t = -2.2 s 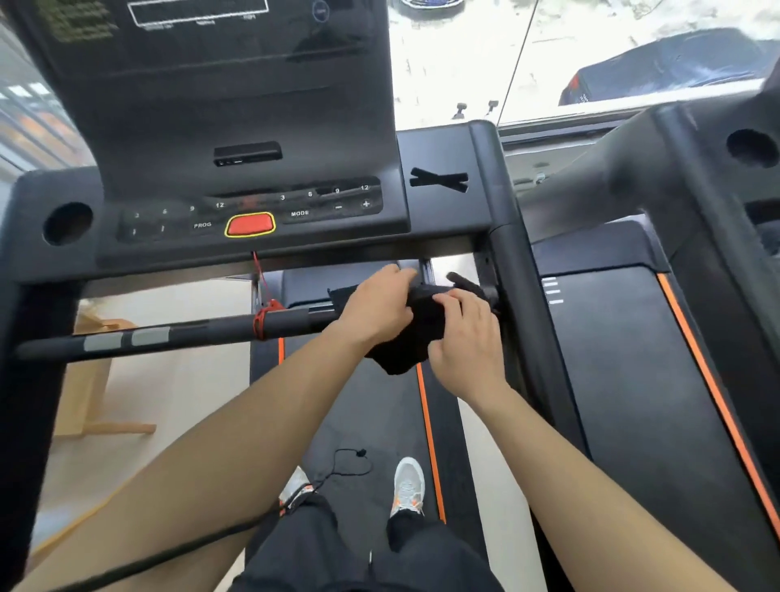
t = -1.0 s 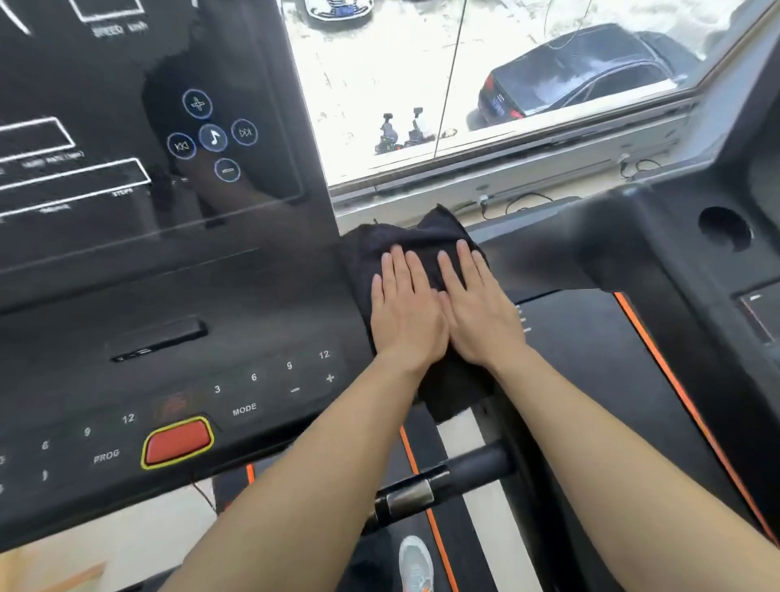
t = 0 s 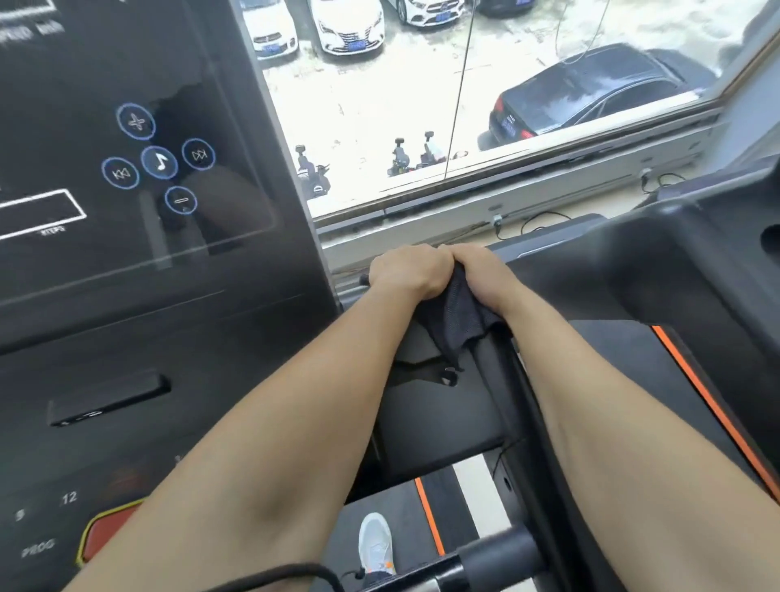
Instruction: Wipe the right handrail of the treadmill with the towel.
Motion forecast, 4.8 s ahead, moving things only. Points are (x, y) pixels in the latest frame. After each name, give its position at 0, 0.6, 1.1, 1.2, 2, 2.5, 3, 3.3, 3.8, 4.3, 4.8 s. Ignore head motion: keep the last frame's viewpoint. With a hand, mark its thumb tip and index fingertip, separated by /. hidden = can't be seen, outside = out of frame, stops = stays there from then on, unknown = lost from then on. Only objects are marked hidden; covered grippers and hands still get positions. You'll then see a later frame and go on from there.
black towel: (451, 305) (435, 359) (479, 438) (485, 449) (539, 484) (552, 499) (489, 374) (562, 531) outside outside outside
left hand: (435, 247)/(427, 264) (440, 349)/(413, 298) (514, 478)/(476, 412) (517, 497)/(478, 432) (548, 494)/(520, 497) (554, 506)/(522, 513) (516, 362)/(478, 311) (586, 534)/(527, 462) outside/(530, 555) outside outside/(531, 551)
right hand: (452, 251)/(434, 269) (448, 346)/(438, 293) (528, 470)/(537, 404) (537, 475)/(544, 411) (573, 485)/(554, 437) (580, 484)/(547, 457) (527, 361)/(501, 360) (580, 498)/(553, 474) outside outside outside/(597, 582)

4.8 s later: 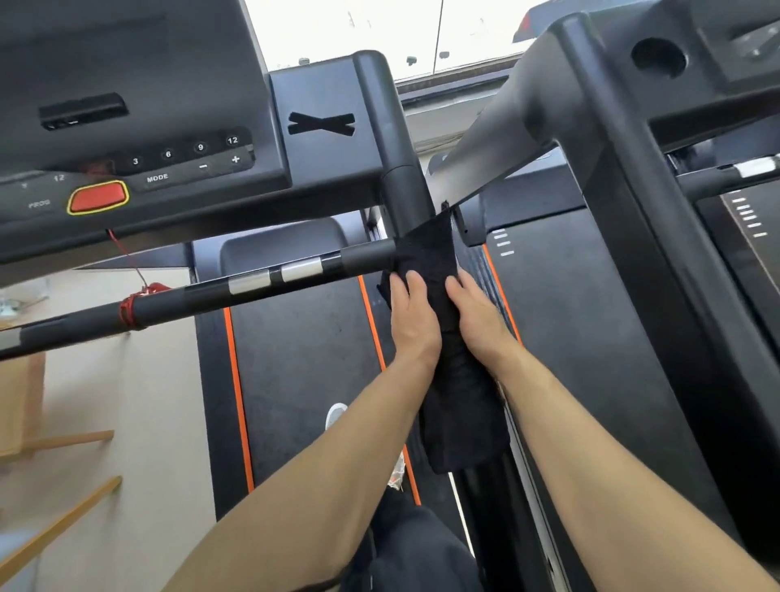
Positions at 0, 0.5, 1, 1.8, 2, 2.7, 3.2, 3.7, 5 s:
black towel: (451, 342) (458, 374) (486, 478) (498, 504) outside (529, 591) (522, 591) (499, 517) outside
left hand: (412, 268)/(398, 264) (425, 291)/(406, 284) (448, 385)/(423, 361) (464, 438)/(436, 397) (486, 535)/(459, 487) outside/(475, 535) (503, 591)/(473, 512) (461, 454)/(466, 428) outside
right hand: (443, 281)/(433, 270) (445, 299)/(429, 294) (468, 402)/(460, 385) (492, 450)/(473, 424) (529, 556)/(512, 524) outside/(555, 574) outside/(552, 577) (518, 487)/(491, 486) outside

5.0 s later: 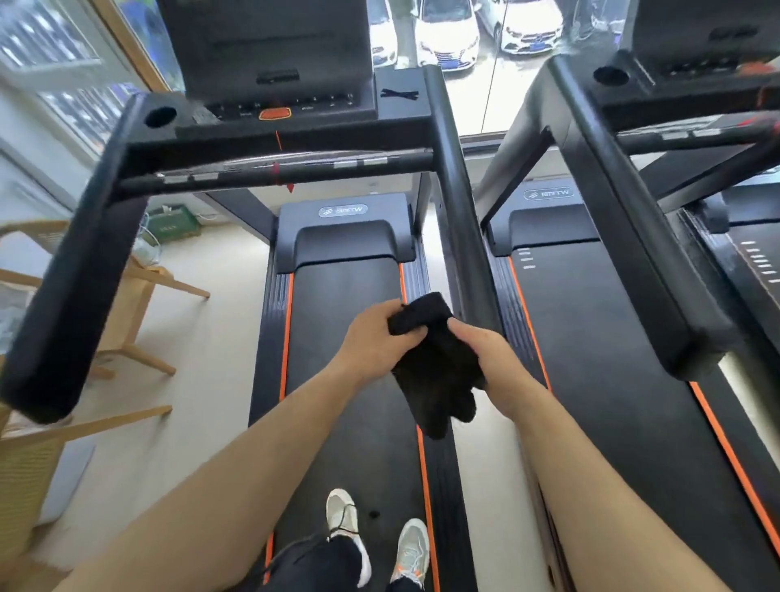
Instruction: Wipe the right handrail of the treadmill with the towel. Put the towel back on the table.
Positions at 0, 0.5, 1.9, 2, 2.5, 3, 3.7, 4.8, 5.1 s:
black towel: (434, 364) (315, 368) (74, 289) (105, 246) (173, 167) (189, 204) (207, 195) (237, 194) (241, 187)
left hand: (424, 329)/(417, 329) (305, 337)/(298, 332) outside (5, 201)/(5, 204) (161, 156)/(154, 140) (181, 174)/(175, 193) (205, 181)/(199, 193) (242, 192)/(237, 179) (246, 189)/(241, 181)
right hand: (444, 326)/(433, 335) (322, 326)/(319, 319) (117, 196)/(122, 201) (140, 163)/(145, 167) (186, 145)/(195, 136) (182, 195)/(189, 191) (242, 197)/(237, 185) (256, 189)/(255, 180) (252, 192)/(255, 183)

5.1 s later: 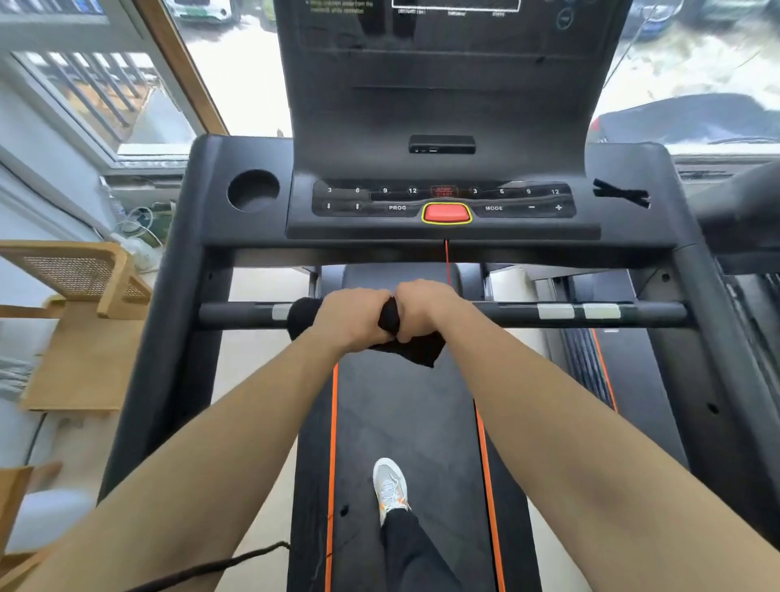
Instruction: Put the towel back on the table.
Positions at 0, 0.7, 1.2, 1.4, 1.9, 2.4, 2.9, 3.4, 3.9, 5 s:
black towel: (384, 323) (386, 540) outside outside hidden outside hidden hidden outside outside
left hand: (393, 331)/(384, 314) (365, 548)/(366, 564) outside outside unknown
right hand: (402, 336)/(403, 316) (442, 525)/(410, 483) outside outside unknown

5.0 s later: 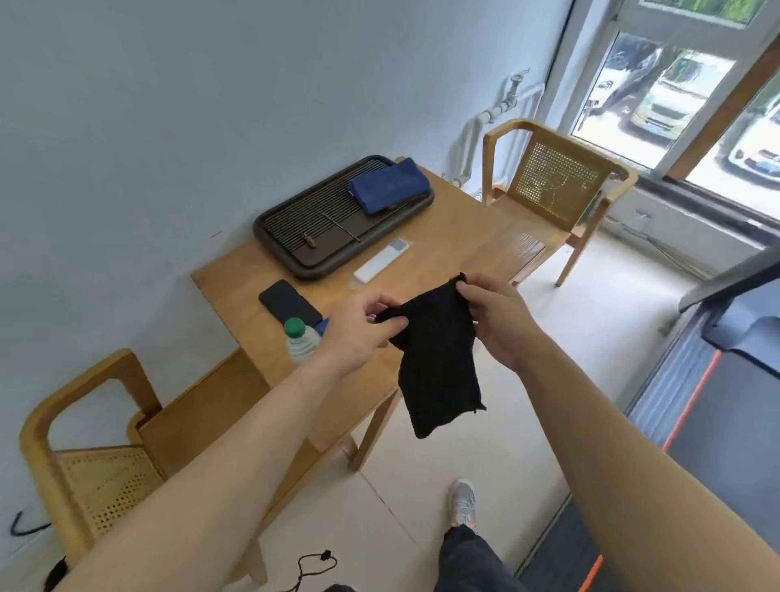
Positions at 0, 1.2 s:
black towel: (436, 354) (409, 289)
left hand: (403, 319)/(403, 310) (384, 277)/(380, 268)
right hand: (455, 287)/(445, 290) (425, 261)/(423, 260)

